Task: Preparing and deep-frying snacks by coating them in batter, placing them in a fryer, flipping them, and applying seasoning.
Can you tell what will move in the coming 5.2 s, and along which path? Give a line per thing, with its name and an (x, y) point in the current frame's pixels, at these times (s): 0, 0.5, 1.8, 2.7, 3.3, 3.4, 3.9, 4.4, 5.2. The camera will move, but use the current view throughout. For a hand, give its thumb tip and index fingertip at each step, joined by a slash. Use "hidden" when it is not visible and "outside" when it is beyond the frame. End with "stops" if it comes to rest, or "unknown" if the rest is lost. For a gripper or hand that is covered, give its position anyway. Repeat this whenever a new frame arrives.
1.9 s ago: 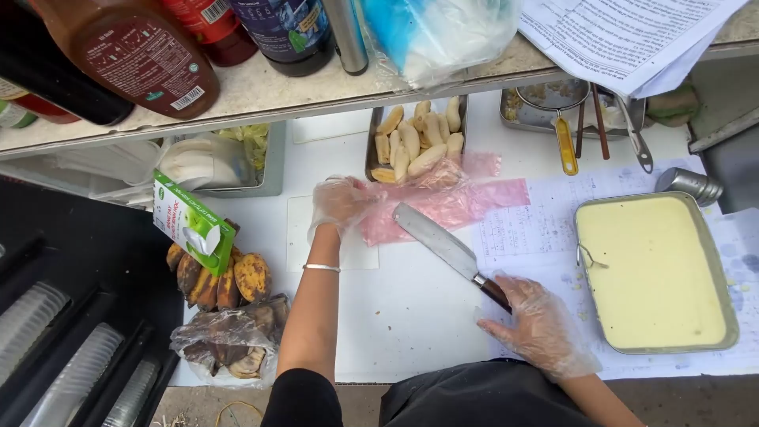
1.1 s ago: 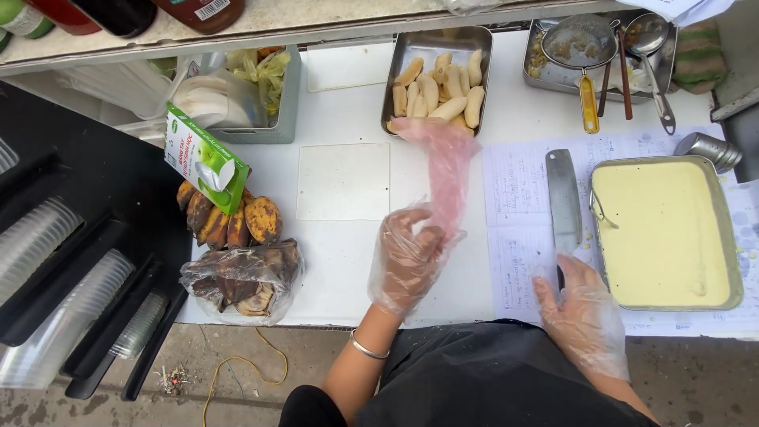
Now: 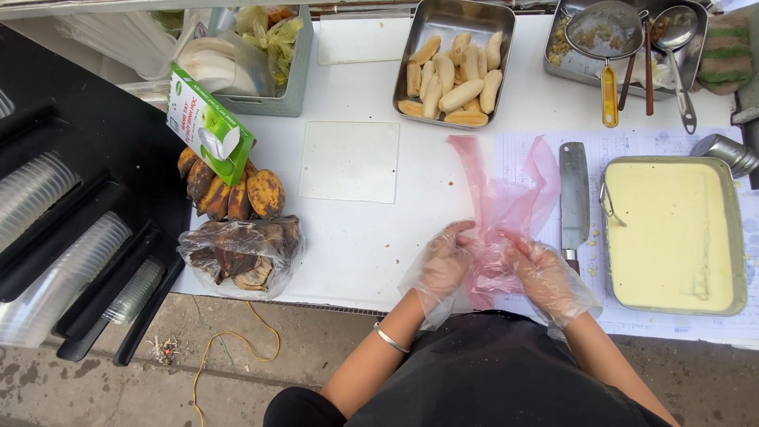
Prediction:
pink plastic bag: (500, 219) (472, 194) (472, 194) (472, 194) (472, 194) (472, 194) (472, 196) (473, 215) (476, 202)
peeled banana piece: (427, 78) (427, 78) (434, 60) (476, 239) (472, 233) (469, 235) (475, 240) (469, 252) (477, 243)
left hand: (477, 245)/(474, 221) (406, 229)/(398, 205) (438, 54)/(424, 62) (482, 266)/(480, 226) (436, 277)/(439, 252) (435, 273)/(437, 255) (426, 263)/(424, 255) (430, 255)/(422, 255) (471, 262)/(476, 239)
right hand: (506, 254)/(496, 233) (528, 250)/(570, 211) (483, 238)/(475, 228) (505, 272)/(504, 249) (473, 244)/(470, 225) (469, 246)/(467, 223) (517, 266)/(510, 234) (522, 270)/(517, 264) (488, 258)/(489, 238)

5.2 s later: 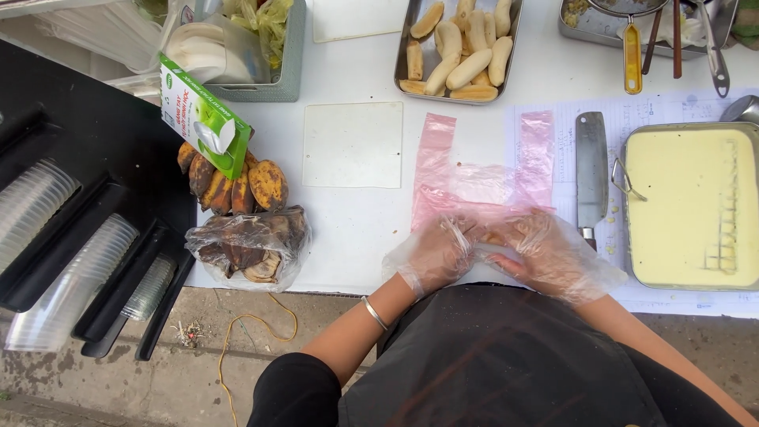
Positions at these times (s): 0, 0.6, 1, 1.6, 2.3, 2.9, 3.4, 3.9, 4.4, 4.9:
peeled banana piece: (484, 235) (479, 227) stops
clear rectangular pressing plate: (352, 145) (352, 145) (352, 145) (352, 145) (348, 143) (344, 136) (476, 203) (481, 208) (481, 193) (476, 193)
left hand: (478, 255)/(483, 231) (426, 226)/(425, 219) (424, 208)/(417, 210) (444, 192)/(440, 170) (317, 169)/(306, 156) (296, 137)/(308, 147) (446, 193)/(408, 176) (468, 186)/(449, 159) (469, 177)/(455, 157) (472, 180)/(456, 151)
right hand: (495, 252)/(496, 232) (524, 239)/(517, 223) (523, 208)/(529, 206) (501, 190)/(508, 171) (442, 166)/(443, 148) (385, 108)/(393, 107) (516, 201)/(548, 172) (493, 185)/(505, 157) (488, 178)/(500, 145) (487, 180)/(499, 149)

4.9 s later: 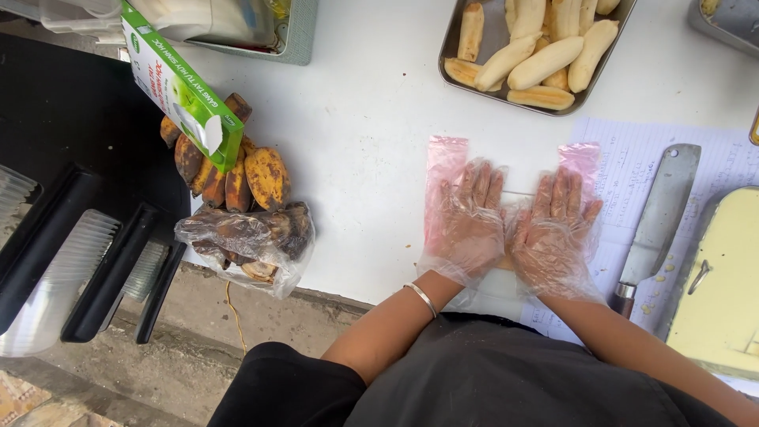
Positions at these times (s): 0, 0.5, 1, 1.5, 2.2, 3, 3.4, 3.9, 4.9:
pink plastic bag: (508, 221) (508, 221) (508, 221) (508, 221) (508, 221) (493, 222) (484, 219) (547, 220) (551, 237)
peeled banana piece: (506, 261) (506, 261) (506, 261) (506, 261) (506, 261) (506, 261) (484, 262) (510, 256) (504, 252)
clear rectangular pressing plate: (508, 235) (510, 242) (511, 233) (508, 237) (512, 256) (464, 257) (346, 133) stops
left hand: (507, 216)/(495, 174) (513, 228)/(504, 180) (515, 226)/(507, 178) (512, 225)/(504, 179) (459, 228)/(467, 203) (398, 280)/(360, 234) (337, 184)/(332, 166) (485, 249)/(482, 228) (511, 250)/(479, 233)
right hand: (524, 218)/(550, 178) (521, 230)/(545, 187) (519, 225)/(543, 185) (512, 223)/(539, 184) (562, 266)/(585, 237) (554, 281)/(540, 287) (484, 258)/(502, 233) (519, 233)/(522, 241) (512, 270)/(531, 239)

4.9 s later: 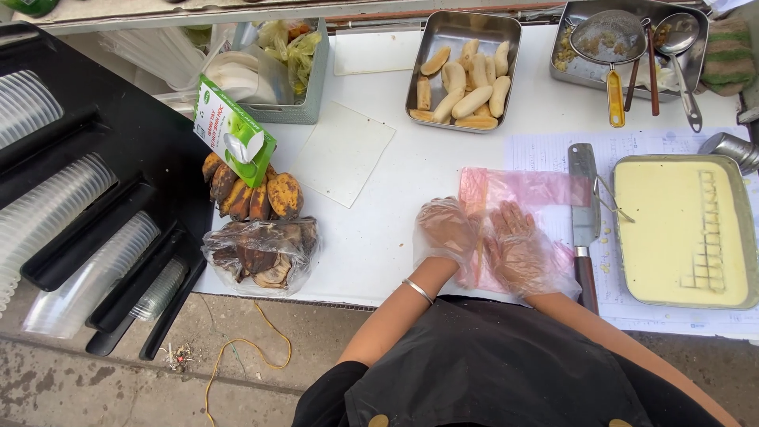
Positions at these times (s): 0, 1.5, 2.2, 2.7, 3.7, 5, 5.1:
cleaver knife with dark handle: (584, 219) (588, 231) (513, 245) (501, 248) (512, 279) (525, 239) (540, 230)
pink plastic bag: (512, 219) (488, 228) (476, 227) (511, 242) (526, 219) (465, 222) (469, 220)
peeled banana piece: (477, 225) (468, 228) (468, 228) (482, 241) (507, 243) (507, 220) (523, 216)
left hand: (479, 213)/(454, 208) (418, 210)/(412, 212) (428, 210)/(421, 216) (490, 206)/(484, 213) (526, 220)/(520, 189) (423, 193)/(417, 181) (424, 194)/(418, 182)
right hand: (487, 237)/(494, 211) (571, 315)/(602, 302) (510, 308)/(510, 317) (501, 313)/(517, 316) (537, 260)/(544, 254) (525, 297)/(532, 274) (541, 287)/(548, 277)

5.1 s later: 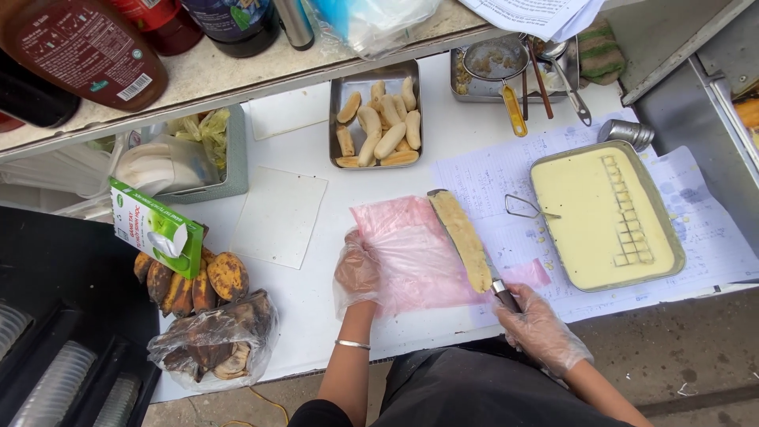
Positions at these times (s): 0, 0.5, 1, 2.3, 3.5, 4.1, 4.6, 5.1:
cleaver knife with dark handle: (479, 253) (682, 241) (680, 226) (667, 238) (613, 256) (397, 275) (407, 239) (428, 250)
pink plastic bag: (417, 253) (435, 249) stops
peeled banana piece: (463, 241) (649, 192) (634, 197) (620, 184) (662, 185) stops
pair of brown chopsticks: (535, 81) (535, 81) (535, 81) (535, 81) (535, 81) (544, 81) (590, 158) outside
left hand: (364, 243)/(357, 232) (472, 236)/(426, 196) (632, 172)/(613, 162) (679, 184)/(630, 155) (623, 261)/(623, 253) (412, 284)/(415, 293) (414, 261)/(376, 252) (499, 273)/(438, 265)
right hand: (492, 309)/(499, 295) (655, 311)/(651, 291) (680, 281)/(674, 269) (676, 290)/(664, 271) (626, 183)/(621, 189) (562, 83)/(564, 89) (600, 143)/(591, 141) outside

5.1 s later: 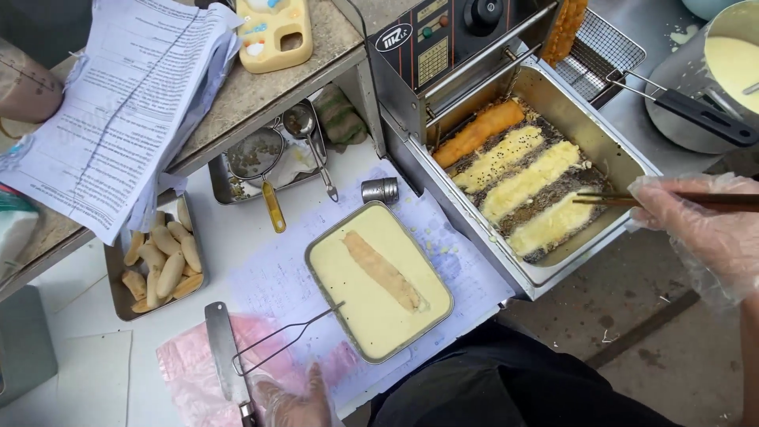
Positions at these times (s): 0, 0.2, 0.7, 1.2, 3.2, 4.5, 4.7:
peeled banana piece: (384, 270) (384, 270) (384, 270) (384, 270) hidden (321, 314) (327, 309)
wire dipping rack with handle: (332, 310) (332, 310) (332, 310) (338, 309) (356, 292) (315, 318) (316, 315)
pair of brown chopsticks: (670, 199) (656, 210) (693, 213) (594, 211) hidden (432, 225) (454, 229)
pale battered banana fritter: (551, 224) (551, 224) (551, 224) (547, 186) hidden (384, 283) (387, 275)
left hand: (314, 369)/(251, 387) (321, 362)/(260, 389) (335, 349)/(275, 379) (313, 334)/(273, 329) (288, 294)/(302, 283) (230, 322)/(237, 307) (232, 322)/(239, 306)
right hand: (654, 184)/(648, 188) (628, 205)/(637, 212) (684, 185)/(655, 194) (572, 229)/(560, 216) unknown

